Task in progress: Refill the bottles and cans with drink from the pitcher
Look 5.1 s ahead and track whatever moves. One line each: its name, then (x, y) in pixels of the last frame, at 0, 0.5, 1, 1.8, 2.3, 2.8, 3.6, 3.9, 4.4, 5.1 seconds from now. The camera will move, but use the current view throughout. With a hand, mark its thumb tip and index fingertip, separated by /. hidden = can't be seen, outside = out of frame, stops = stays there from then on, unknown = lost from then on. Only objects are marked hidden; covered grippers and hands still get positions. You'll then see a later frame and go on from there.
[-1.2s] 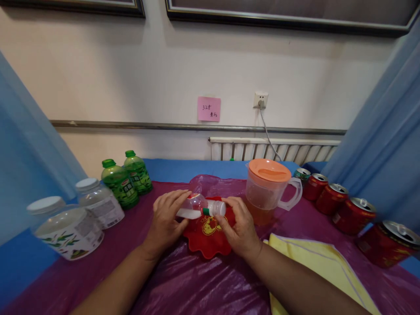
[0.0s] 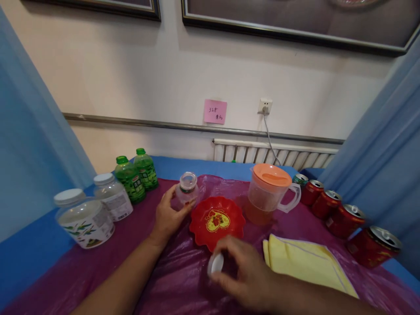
clear bottle with green neck band: (186, 192) (167, 182) (167, 180) (212, 204) (214, 207) (212, 209) (214, 212) stops
white bottle cap: (215, 264) (217, 280) stops
clear pitcher with orange lid: (267, 193) (267, 193) (267, 193) (267, 193) (265, 194) (264, 189) (263, 180) (260, 178) (258, 176) (259, 173)
left hand: (194, 201)/(181, 186) (172, 182)/(168, 180) (173, 180)/(169, 179) (213, 211)/(205, 194) (214, 217)/(207, 199) (216, 219)/(207, 200) (217, 223)/(210, 203) stops
right hand: (215, 274)/(215, 261) (215, 290)/(217, 279) (216, 295)/(216, 280) (277, 226)/(282, 217) (291, 184)/(290, 198) unknown

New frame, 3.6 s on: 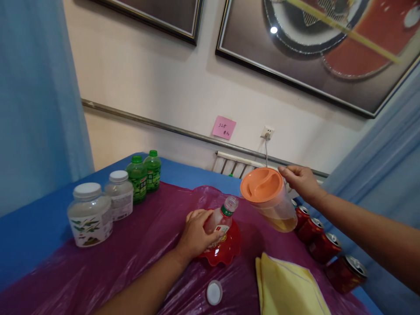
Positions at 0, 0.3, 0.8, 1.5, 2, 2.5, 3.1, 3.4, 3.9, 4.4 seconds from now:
right hand: (277, 168)/(292, 182) (273, 167)/(289, 179) (270, 165)/(289, 176) (270, 163)/(289, 173) (269, 161)/(291, 171) stops

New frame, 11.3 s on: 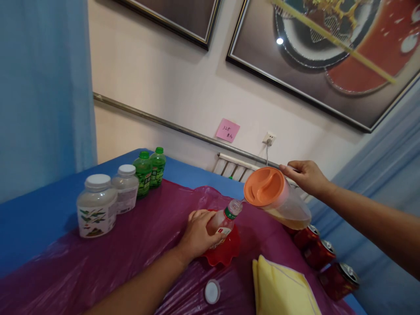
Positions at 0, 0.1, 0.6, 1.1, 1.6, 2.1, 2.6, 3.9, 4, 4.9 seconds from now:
clear pitcher with orange lid: (277, 198) (277, 198) (278, 199) (277, 200) (277, 199) (277, 199) (275, 200) (266, 217) (267, 218) (275, 217)
left hand: (225, 233)/(219, 215) (225, 233)/(219, 215) (226, 234)/(219, 215) (226, 235)/(220, 215) (226, 234)/(220, 215) (226, 235)/(220, 215) (226, 234)/(220, 215) (223, 224)/(215, 208) stops
right hand: (277, 168)/(297, 177) (277, 167)/(297, 178) (277, 168)/(298, 179) (276, 169)/(296, 179) (276, 169)/(298, 178) (276, 168)/(296, 179) (276, 170)/(295, 180) (291, 206)/(292, 218) (292, 207)/(292, 220) (208, 313)/(208, 286)

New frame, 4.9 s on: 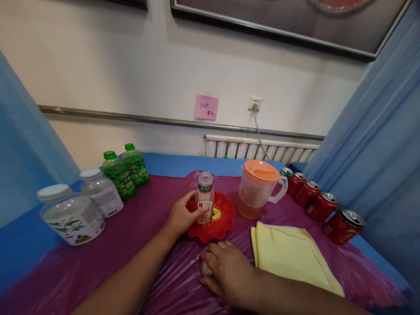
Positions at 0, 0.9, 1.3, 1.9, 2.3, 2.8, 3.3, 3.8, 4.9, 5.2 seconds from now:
clear bottle with green neck band: (204, 199) (205, 203) (204, 205) (206, 207) (206, 206) (205, 206) (207, 207) (205, 206) (209, 198) (281, 183)
white bottle cap: (206, 267) (207, 176) (208, 179) (210, 182) (208, 181) (208, 181) (211, 183) (209, 181) (223, 163) (295, 138)
left hand: (207, 206)/(201, 191) (204, 213)/(198, 195) (204, 213)/(198, 196) (206, 215)/(199, 197) (206, 214)/(199, 197) (206, 214)/(200, 196) (207, 215)/(200, 196) (207, 214)/(200, 197) (187, 193)/(188, 184) (195, 194)/(194, 189)
right hand: (202, 287)/(200, 264) (205, 177)/(209, 173) (207, 180)/(207, 175) (200, 186)/(210, 177) (213, 179)/(209, 171) (211, 179)/(209, 171) (205, 184)/(213, 173) (210, 180)/(213, 176) (211, 170)/(213, 169) (288, 144)/(281, 150)

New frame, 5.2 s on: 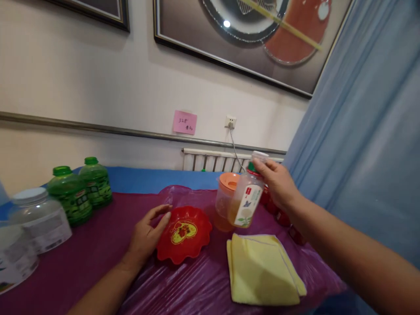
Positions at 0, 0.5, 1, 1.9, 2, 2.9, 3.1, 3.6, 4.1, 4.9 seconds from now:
clear bottle with green neck band: (247, 194) (260, 181) (251, 179) stops
white bottle cap: (260, 157) (267, 163) (256, 168) (255, 172) stops
clear bottle with white leaf-print label: (12, 258) (12, 258) (12, 258) (12, 258) (12, 258) (136, 199) (178, 199) (174, 213) (170, 213) (170, 211)
right hand: (253, 162)/(250, 167) (258, 166)/(261, 169) (251, 170)/(254, 172) (80, 259)/(70, 232) (2, 276)/(2, 242) (157, 203)/(167, 183) (190, 206)/(197, 194) (190, 212)/(194, 199) (196, 208)/(193, 197) (190, 211)/(195, 192)

